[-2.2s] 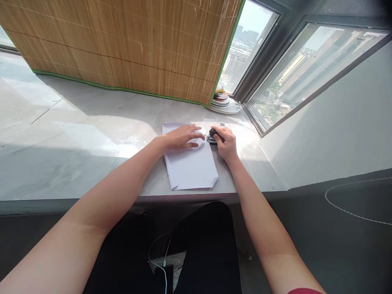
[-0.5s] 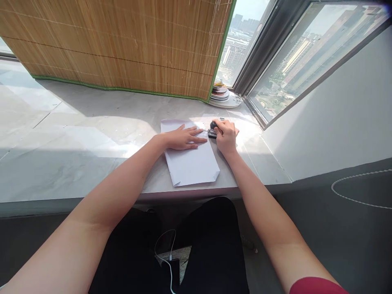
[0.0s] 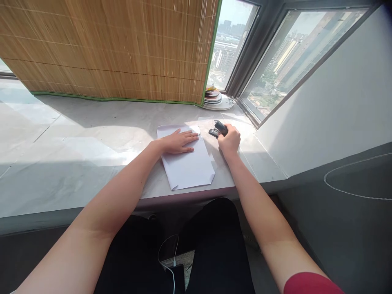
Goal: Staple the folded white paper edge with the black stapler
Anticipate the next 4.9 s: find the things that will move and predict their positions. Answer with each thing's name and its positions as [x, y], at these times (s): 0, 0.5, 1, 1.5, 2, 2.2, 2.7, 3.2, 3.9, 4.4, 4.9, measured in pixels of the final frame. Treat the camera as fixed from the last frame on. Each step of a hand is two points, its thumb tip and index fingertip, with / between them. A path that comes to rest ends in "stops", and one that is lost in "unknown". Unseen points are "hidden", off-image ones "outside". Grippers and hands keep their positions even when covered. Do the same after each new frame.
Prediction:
black stapler: [219, 129] [182, 140] [185, 142] [189, 142] [221, 145] [221, 145] [221, 145] [160, 148] [152, 148] [155, 146] [193, 139]
folded white paper: [185, 158] [185, 158] [185, 158] [187, 157] [220, 157] [220, 157] [220, 157] [159, 163] [154, 162] [154, 162] [192, 153]
left hand: [195, 150]/[202, 138] [147, 97]/[150, 114] [135, 97]/[141, 114] [140, 99]/[141, 116] [144, 102]/[142, 117] [144, 102]/[142, 116] [128, 97]/[129, 115] [66, 104]/[93, 116] [70, 100]/[94, 117] [76, 93]/[101, 115] [126, 97]/[127, 117]
right hand: [221, 133]/[221, 126] [182, 142]/[181, 135] [219, 138]/[220, 145] [190, 148]/[191, 145] [245, 136]/[248, 147] [242, 142]/[246, 151] [215, 128]/[213, 120] [157, 129]/[158, 121] [192, 126]/[193, 134] [156, 145]/[160, 151] [196, 147]/[197, 143]

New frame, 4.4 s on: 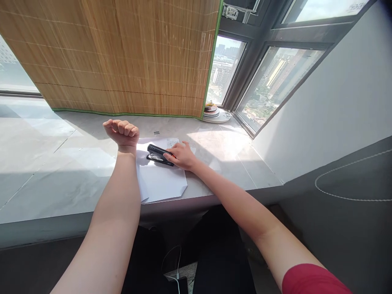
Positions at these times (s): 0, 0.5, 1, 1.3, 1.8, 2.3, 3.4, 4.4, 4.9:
black stapler: [160, 155] [195, 149] [199, 146] [196, 150] [196, 150] [197, 149] [200, 142] [197, 153] [197, 154]
folded white paper: [161, 169] [194, 161] stops
strip of staples: [157, 132] [157, 132] [157, 132] [157, 132] [157, 132] [157, 132] [157, 132] [157, 132] [165, 132]
strip of staples: hidden hidden hidden hidden hidden hidden hidden [196, 140] [220, 137]
left hand: [100, 112]/[117, 129] [139, 113]/[138, 130] [183, 138]/[180, 143] [183, 139]/[180, 144] [182, 137]/[180, 143] [182, 137]/[180, 142] [184, 128]/[187, 139] [198, 143]/[195, 144] [166, 130]/[166, 131]
right hand: [163, 154]/[166, 160] [198, 156]/[199, 153] [203, 151]/[203, 145] [201, 153]/[200, 145] [213, 143]/[214, 151] [209, 143]/[212, 149] [206, 146]/[202, 144] [201, 151]/[197, 141] [218, 140]/[218, 136]

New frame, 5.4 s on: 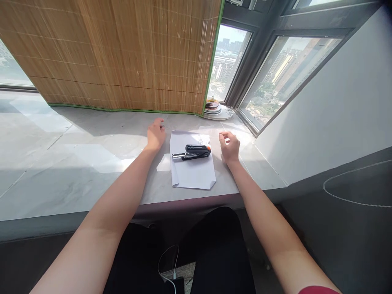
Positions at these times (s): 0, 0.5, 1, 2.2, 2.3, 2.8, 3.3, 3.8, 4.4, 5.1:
black stapler: [196, 152] [204, 144] [204, 142] [203, 147] [201, 149] [198, 154] [194, 157] [194, 157] [194, 157] [215, 140]
strip of staples: [172, 130] [182, 129] [190, 140] hidden hidden hidden hidden hidden hidden hidden
left hand: [165, 129]/[165, 126] [186, 131]/[183, 128] [190, 143]/[191, 143] [187, 138]/[191, 136] [184, 138]/[189, 136] [183, 140]/[184, 134] [181, 138]/[184, 135] [181, 137]/[184, 137] [181, 138]/[184, 137] [173, 132]/[178, 133]
right hand: [219, 137]/[217, 138] [205, 147]/[204, 140] [206, 146]/[205, 139] [203, 148]/[203, 141] [201, 151]/[200, 143] [197, 156]/[196, 146] [194, 163]/[189, 150] [194, 160]/[190, 150] [194, 160]/[191, 151] [216, 144]/[213, 136]

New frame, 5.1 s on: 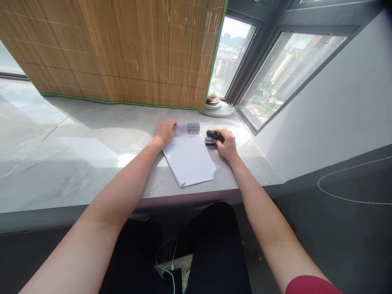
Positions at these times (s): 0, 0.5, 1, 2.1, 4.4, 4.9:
black stapler: [214, 137] [212, 140] [211, 139] [208, 140] [188, 146] [217, 149]
folded white paper: [188, 155] [188, 160] [190, 164] [189, 163] [187, 161] [216, 164]
left hand: [173, 127]/[177, 129] [194, 149]/[199, 145] [195, 156]/[204, 148] [194, 157]/[203, 148] [145, 117]/[149, 124] [146, 118]/[149, 125]
right hand: [216, 140]/[212, 132] [211, 139]/[206, 132] [211, 138]/[205, 130] [208, 140]/[200, 133] [187, 145]/[189, 141] [215, 153]/[216, 148]

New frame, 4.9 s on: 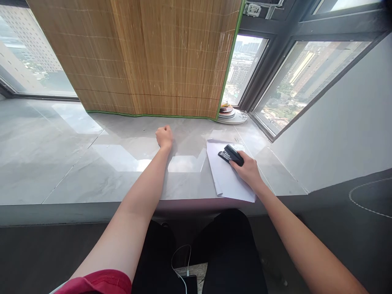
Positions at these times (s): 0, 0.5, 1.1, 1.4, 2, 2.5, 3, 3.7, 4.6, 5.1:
black stapler: [232, 156] [241, 161] [184, 154] [170, 154] [164, 152] [200, 155] [202, 156] [202, 157] [202, 158] [200, 163]
folded white paper: [230, 171] [240, 173] [179, 167] [166, 167] [166, 168] [203, 172] [204, 174] [203, 179] stops
left hand: [166, 127]/[168, 133] [163, 126]/[166, 132] [140, 143]/[138, 135] [125, 149]/[122, 147] [124, 148]/[122, 146] [125, 148]/[121, 146] [122, 148]/[124, 143] [182, 169]/[183, 166] [179, 164]/[180, 162] [179, 166]/[181, 165]
right hand: [230, 160]/[231, 155] [235, 142]/[235, 140] [181, 141]/[185, 134] [167, 141]/[167, 133] [163, 160]/[161, 148] [201, 163]/[198, 152] [212, 160]/[215, 159] [213, 164]/[209, 157] [207, 164]/[206, 153] [207, 168]/[207, 162]

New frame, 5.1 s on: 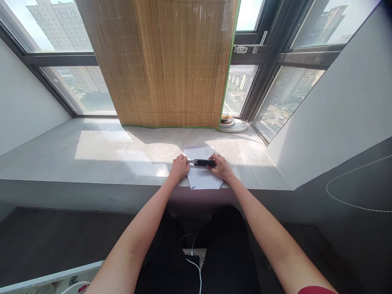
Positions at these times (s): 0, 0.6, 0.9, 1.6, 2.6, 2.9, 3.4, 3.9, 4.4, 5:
left hand: [187, 164]/[188, 163] [184, 158]/[187, 156] [187, 155]/[193, 154] [194, 158]/[194, 158] [203, 166]/[200, 171] [193, 155]/[188, 166] [192, 155]/[184, 167] [175, 140]/[175, 146] [177, 148]/[178, 149] [177, 153]/[180, 151]
right hand: [208, 166]/[209, 161] [214, 162]/[208, 156] [212, 162]/[205, 158] [205, 165]/[207, 164] [202, 169]/[198, 168] [209, 162]/[206, 161] [220, 145]/[220, 145] [224, 145]/[223, 145] [223, 146]/[221, 147] [220, 150]/[220, 155]

